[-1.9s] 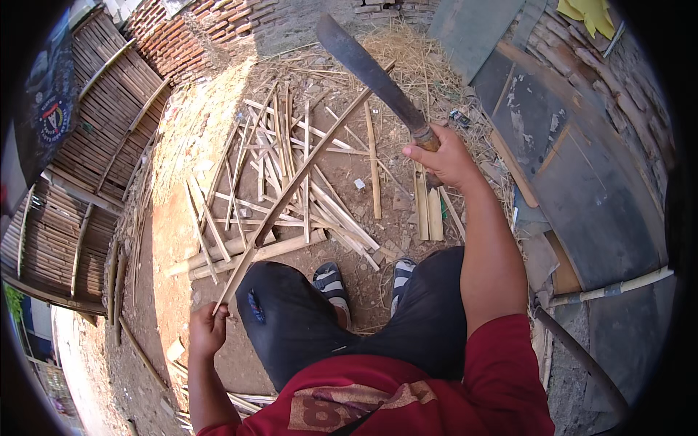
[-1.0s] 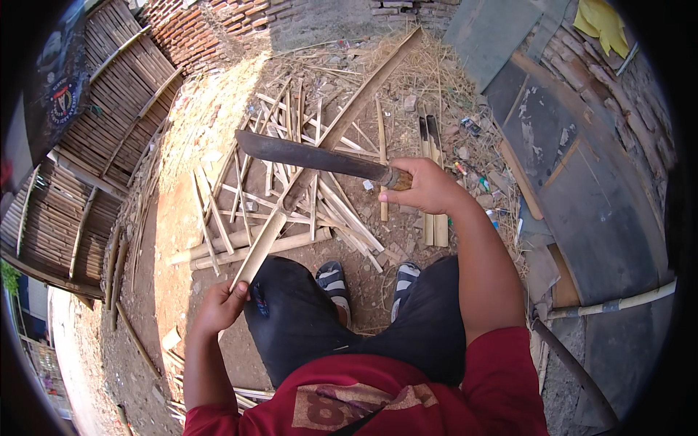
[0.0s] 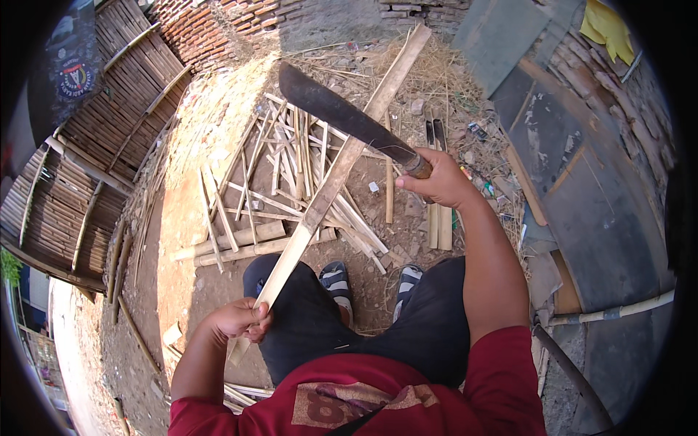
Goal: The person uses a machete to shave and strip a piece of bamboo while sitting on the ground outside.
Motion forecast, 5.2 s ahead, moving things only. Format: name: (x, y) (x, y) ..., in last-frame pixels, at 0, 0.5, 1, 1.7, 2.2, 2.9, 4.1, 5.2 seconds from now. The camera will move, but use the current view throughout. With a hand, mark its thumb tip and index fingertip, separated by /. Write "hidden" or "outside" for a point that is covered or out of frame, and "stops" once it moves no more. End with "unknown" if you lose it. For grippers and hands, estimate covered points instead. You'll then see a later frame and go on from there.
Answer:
machete with wooden handle: (358, 124) (369, 116) (337, 151) (361, 123) (351, 128) (377, 108) (345, 125) (338, 137)
long split bamboo strip: (336, 177) (337, 174) (322, 166) (325, 160) (330, 159) (335, 155) (335, 147) (334, 148)
left hand: (264, 303)/(261, 328) (263, 299)/(260, 323) (260, 289)/(260, 315) (262, 280)/(260, 307) (268, 276)/(264, 302) (271, 271)/(266, 296) (283, 250)/(279, 279) (289, 237)/(287, 267)
right hand: (398, 182)/(400, 164) (400, 179)/(403, 160) (384, 197)/(385, 172) (399, 182)/(402, 161) (398, 183)/(401, 166) (406, 173)/(411, 158) (398, 181)/(401, 165) (387, 188)/(393, 165)

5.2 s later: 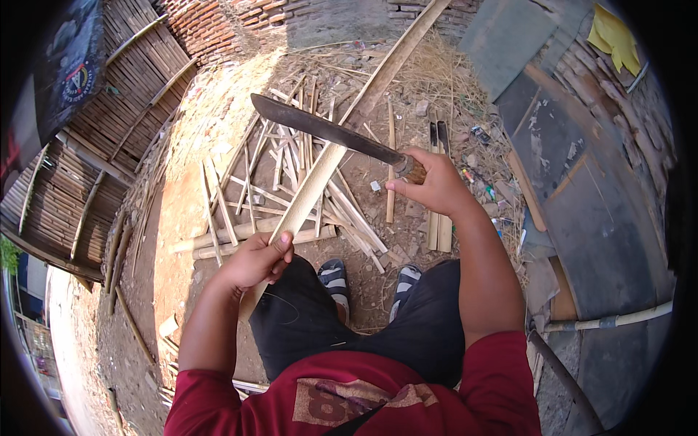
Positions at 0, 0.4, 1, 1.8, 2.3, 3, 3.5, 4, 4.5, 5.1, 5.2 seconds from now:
machete with wooden handle: (340, 135) (331, 146) (338, 146) (361, 122) (338, 163) (348, 154) (335, 159) (319, 197) (408, 96) (366, 143) (366, 143)
long split bamboo strip: (336, 146) (331, 155) (331, 175) (315, 177) (296, 233) (308, 251) stops
left hand: (289, 233)/(286, 263) (268, 237)/(258, 250) (251, 266)/(245, 268) (239, 286)/(236, 294) (248, 335)/(247, 347) (258, 345)/(255, 353) stops
right hand: (388, 188)/(394, 165) (393, 183)/(400, 156) (397, 181)/(406, 163) (404, 173)/(411, 159) (392, 197)/(392, 181) (390, 201)/(389, 191) (382, 201)/(378, 179) (383, 208)/(376, 186) (422, 156)/(432, 146) (407, 184)/(414, 176) (406, 185)/(413, 177)

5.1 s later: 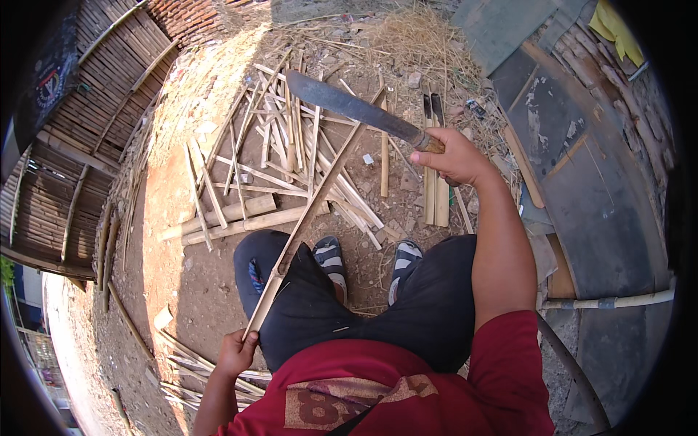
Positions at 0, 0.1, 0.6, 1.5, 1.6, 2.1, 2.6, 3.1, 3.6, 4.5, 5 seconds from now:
machete with wooden handle: (366, 112) (367, 112) (353, 129) (344, 145) (337, 143) (329, 147) (400, 81) (340, 116) (303, 164) (309, 158) (333, 112)
long split bamboo strip: (303, 225) (304, 225) (301, 223) (299, 220) (298, 222) (293, 187) (305, 169) (310, 156) (314, 147) (310, 157) (317, 172)
left hand: (256, 333)/(257, 344) (256, 333)/(256, 343) (257, 332)/(258, 343) (254, 329)/(255, 344) (254, 330)/(255, 344) (250, 307)/(251, 326) (252, 292)/(250, 306) (262, 285)/(264, 308) (266, 273)/(267, 295) (267, 291)/(269, 317) (269, 303)/(270, 326)
right hand: (412, 156)/(418, 148) (412, 157)/(417, 149) (406, 171)/(408, 157) (395, 178)/(397, 164) (392, 177)/(392, 159) (385, 182)/(387, 168) (422, 151)/(425, 142) (392, 164)/(394, 138) (378, 183)/(382, 158) (382, 170)/(380, 145) (388, 156)/(393, 137)

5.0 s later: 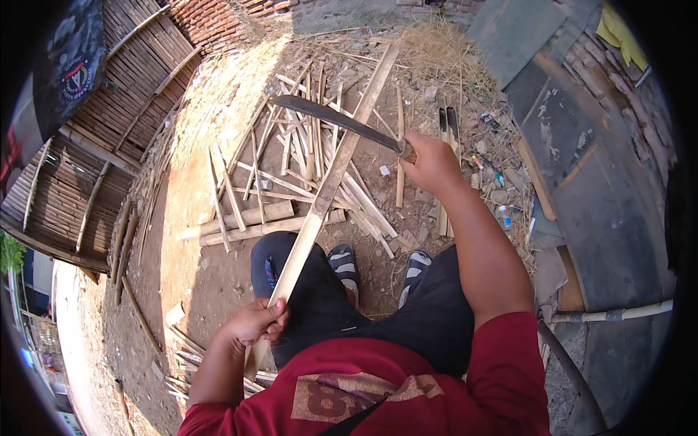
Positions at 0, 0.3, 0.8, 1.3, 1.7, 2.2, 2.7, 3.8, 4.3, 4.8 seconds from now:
machete with wooden handle: (349, 123) (348, 102) (382, 80) (356, 120) (333, 155) (308, 197) (325, 177) (307, 213) (313, 215) (362, 129)
long split bamboo strip: (333, 179) (342, 179) (368, 197) (324, 174) (332, 173) (330, 173) (315, 205) (320, 227) (314, 229) (322, 224)
left hand: (282, 299)/(280, 322) (281, 297)/(282, 319) (296, 321)/(287, 305) (281, 297)/(273, 304) (287, 284)/(269, 292) (287, 278)/(266, 289) (272, 316)/(267, 331) (272, 324)/(264, 338) (271, 325)/(267, 340) (268, 324)/(261, 338)
right hand: (399, 166)/(404, 147) (376, 173)/(378, 158) (388, 159)/(385, 153) (415, 167)/(417, 142) (397, 183)/(397, 166) (381, 194)/(383, 176) (386, 202)/(383, 184) (369, 217)/(367, 207) (380, 205)/(379, 190) (403, 175)/(399, 157)

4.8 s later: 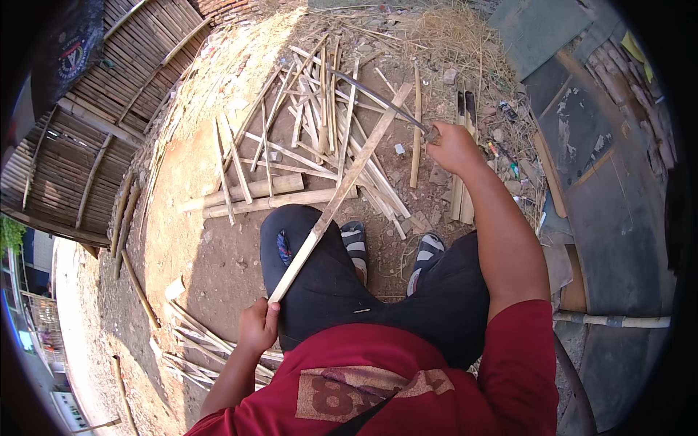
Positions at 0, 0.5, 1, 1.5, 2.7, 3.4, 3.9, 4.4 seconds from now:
machete with wooden handle: (386, 102) (383, 114) (370, 129) (354, 150) (418, 86) (447, 65) (486, 67) (377, 126)
long split bamboo strip: (337, 199) (339, 202) (343, 206) (338, 213) (337, 201) (341, 174) (381, 184) (329, 177)
left hand: (276, 304)/(267, 318) (274, 305)/(264, 319) (269, 301)/(264, 314) (261, 297)/(265, 310) (260, 295)/(264, 309) (271, 290)/(254, 298) (291, 302)/(281, 289) (274, 305)/(275, 310)
right hand: (427, 154)/(423, 135) (431, 158)/(432, 143) (423, 164)/(422, 148) (422, 167)/(416, 146) (446, 140)/(447, 124) (429, 130)/(427, 132) (446, 118)/(440, 117) (433, 165)/(437, 146)

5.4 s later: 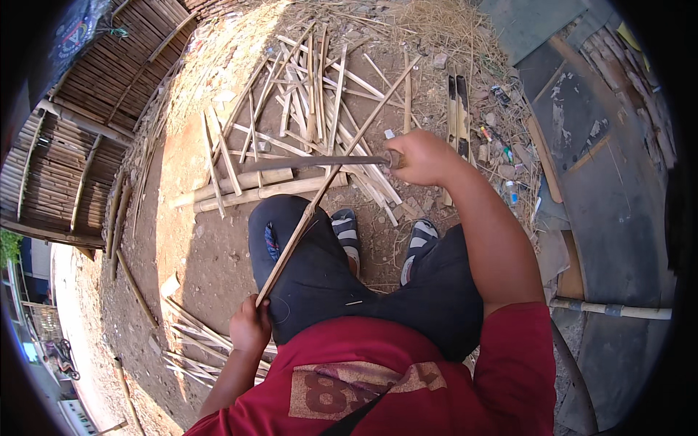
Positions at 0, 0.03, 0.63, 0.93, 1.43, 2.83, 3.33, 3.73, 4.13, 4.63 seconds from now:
machete with wooden handle: (327, 160) (371, 104) (340, 135) (384, 95) (372, 94) (328, 165) (381, 91) (365, 115) (330, 170) (370, 101)
right hand: (397, 159)/(400, 144) (403, 153)/(406, 138) (398, 161)/(397, 141) (411, 144)/(413, 130) (413, 140)/(415, 127) (401, 156)/(399, 137) (419, 137)/(421, 119) (419, 141)/(423, 124) (403, 157)/(400, 137) (414, 152)/(417, 134)

